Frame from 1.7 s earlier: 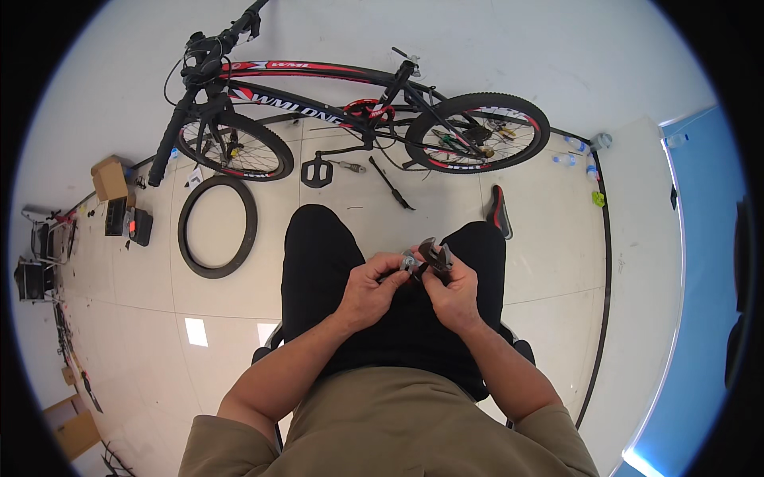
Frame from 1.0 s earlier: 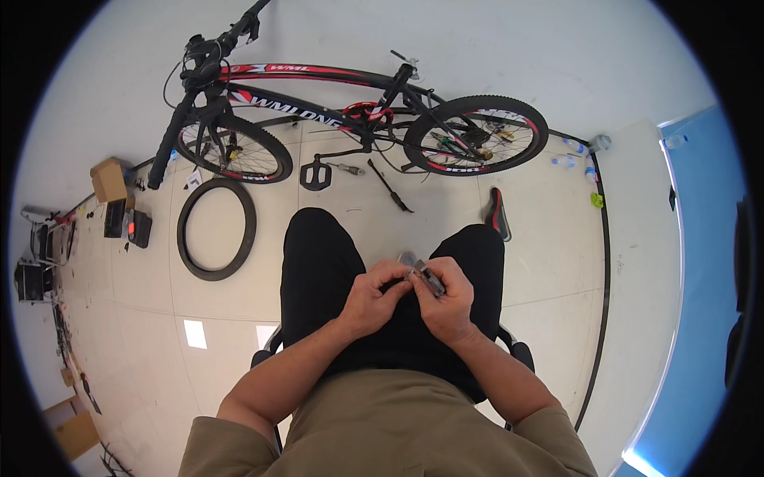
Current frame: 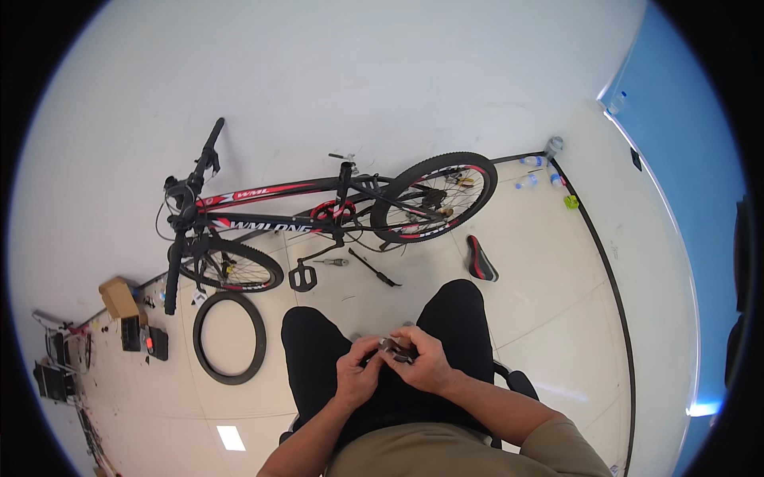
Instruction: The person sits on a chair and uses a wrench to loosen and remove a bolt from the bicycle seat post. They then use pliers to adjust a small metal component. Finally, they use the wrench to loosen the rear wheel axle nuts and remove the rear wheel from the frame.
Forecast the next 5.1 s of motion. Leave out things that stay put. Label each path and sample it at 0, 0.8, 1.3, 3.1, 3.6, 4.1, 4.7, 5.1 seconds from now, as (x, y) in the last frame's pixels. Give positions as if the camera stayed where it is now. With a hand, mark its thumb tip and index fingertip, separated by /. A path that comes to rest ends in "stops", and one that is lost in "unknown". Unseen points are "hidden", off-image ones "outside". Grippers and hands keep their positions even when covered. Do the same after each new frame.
black and red mountain bike: (310, 221) (310, 221) (307, 225) (286, 232) (281, 233) (312, 232) (307, 225) (313, 226)
steel adjustable wrench: (401, 351) (491, 248) (496, 261) (451, 337) (459, 314) (470, 285) (432, 266) (439, 260)
red and black mudguard with metal bracket: hidden (433, 230) (478, 256) (462, 272) (465, 250) (461, 240) stops
left hand: (383, 353)/(384, 343) (287, 292)/(275, 262) (180, 268)/(166, 244) (166, 273)/(138, 255) (153, 270)/(135, 255) (164, 250)/(176, 263) (200, 244)/(201, 257) (207, 242)/(206, 253)
right hand: (389, 351)/(392, 339) (470, 241)/(471, 240) (490, 261)/(493, 264) (457, 328)/(457, 327) (465, 307)/(465, 306) (472, 273)/(472, 269) (429, 250)/(427, 248) (432, 247)/(431, 245)

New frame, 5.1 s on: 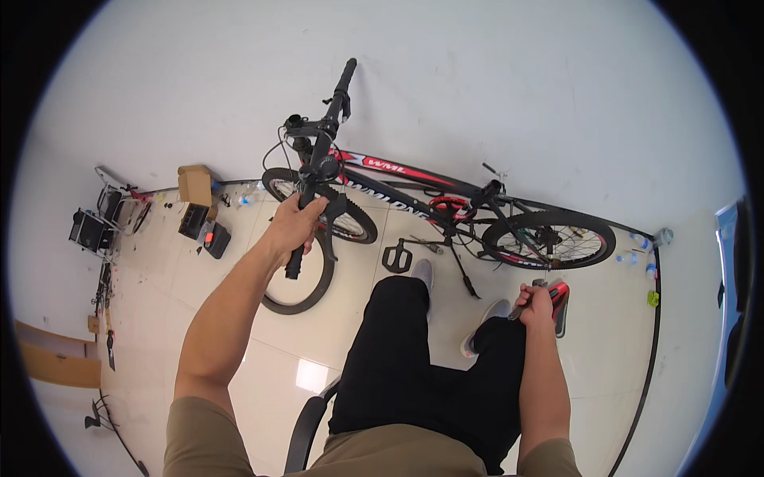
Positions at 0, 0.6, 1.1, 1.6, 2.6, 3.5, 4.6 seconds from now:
black and red mountain bike: (427, 207) (433, 212) (440, 211) (447, 208) (426, 193) (433, 202) (427, 201)
steel adjustable wrench: (525, 302) (522, 302) (513, 301) (517, 251) (501, 201) (479, 191) (467, 187)
left hand: (325, 200)/(319, 209) (328, 194)/(320, 204) (333, 187)/(324, 199) (319, 192)/(325, 203) (327, 209)/(336, 219) (285, 195)/(287, 202) (436, 181)/(417, 185)
right hand: (526, 287)/(526, 285) (522, 289)/(523, 288) (515, 287)/(516, 286) (507, 235)/(509, 230) (491, 199)/(493, 200) (469, 190)/(479, 169) (462, 197)/(469, 174)

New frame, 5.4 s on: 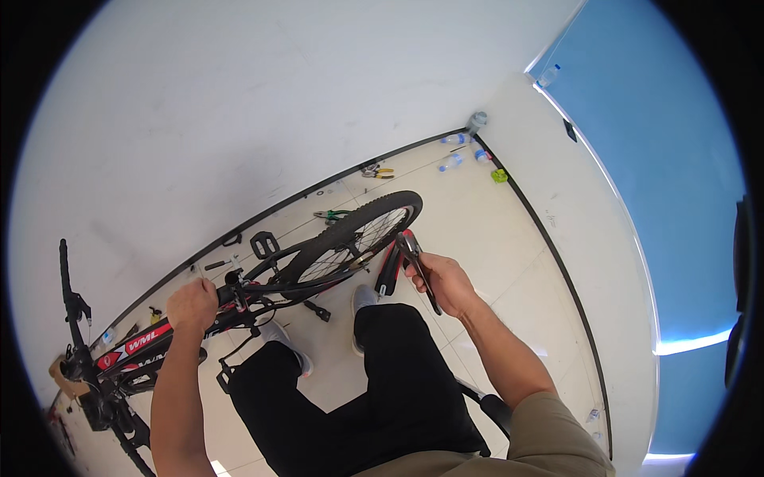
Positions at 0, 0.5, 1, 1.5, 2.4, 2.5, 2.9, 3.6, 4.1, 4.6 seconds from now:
steel adjustable wrench: (419, 270) (394, 292) (395, 295) (421, 274) (384, 289) stops
right hand: (419, 258)/(411, 265) (386, 266)/(389, 279) (391, 282)/(384, 287) (411, 264)/(410, 270) (375, 280)/(376, 285) (374, 278)/(376, 283) stops

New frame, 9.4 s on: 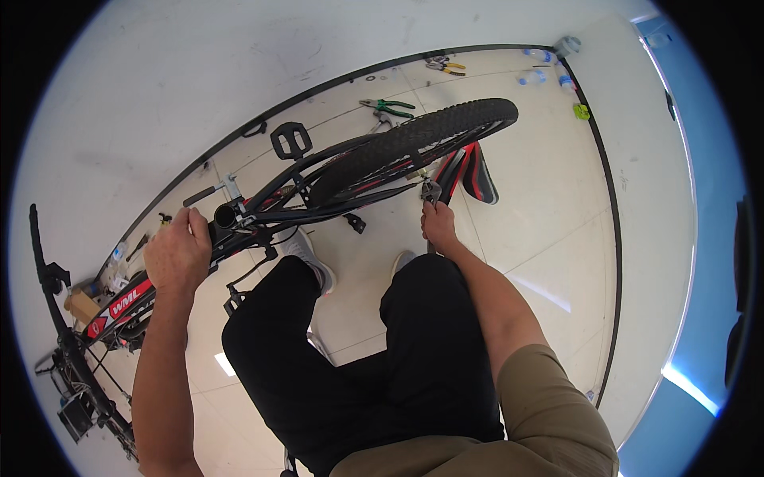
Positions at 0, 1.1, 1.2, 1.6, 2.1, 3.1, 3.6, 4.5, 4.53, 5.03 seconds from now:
black and red mountain bike: (229, 236) (232, 237) (234, 235) (241, 232) (237, 233) (246, 226) stops
steel adjustable wrench: (431, 210) (432, 211) (442, 208) (460, 164) (429, 164) (390, 189) (393, 186) (431, 215) stops
left hand: (194, 211)/(189, 222) (197, 210)/(197, 228) (198, 210)/(197, 227) (205, 205)/(202, 220) (200, 232)/(195, 211) (340, 205)/(312, 156) (334, 190)/(316, 170) stops
right hand: (424, 202)/(424, 213) (419, 213)/(423, 222) (426, 208)/(431, 218) (464, 121)/(461, 135) (425, 115)/(432, 134) (382, 138)/(388, 156) (387, 137)/(390, 155) (429, 215)/(423, 224) (428, 214)/(422, 223) (427, 207)/(419, 218)

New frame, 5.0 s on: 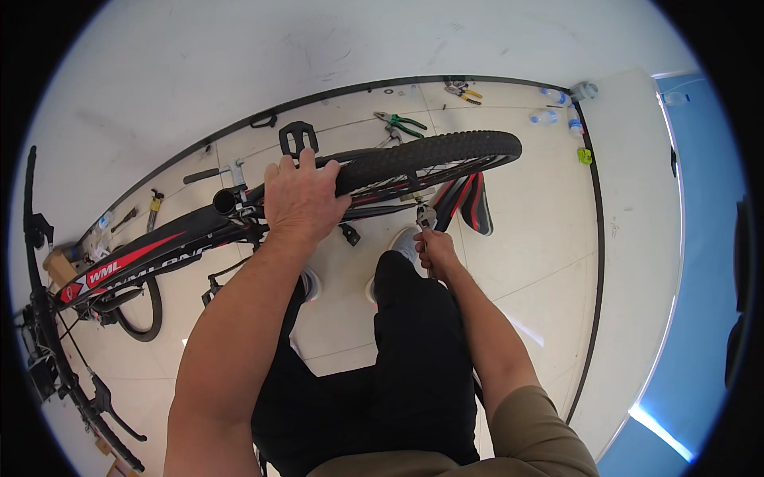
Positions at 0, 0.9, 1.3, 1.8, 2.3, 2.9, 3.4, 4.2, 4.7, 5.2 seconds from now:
steel adjustable wrench: (427, 236) (421, 239) (422, 234) (429, 224) (459, 214) (429, 224) (402, 232) (418, 230) (430, 223) (417, 234)
right hand: (424, 229)/(415, 239) (417, 228)/(409, 234) (411, 227)/(406, 236) (423, 225)/(425, 223) (455, 214)/(448, 204) (424, 221)/(423, 221) (383, 235)/(385, 241) (403, 226)/(404, 228) (423, 226)/(431, 233) (404, 235)/(403, 238)

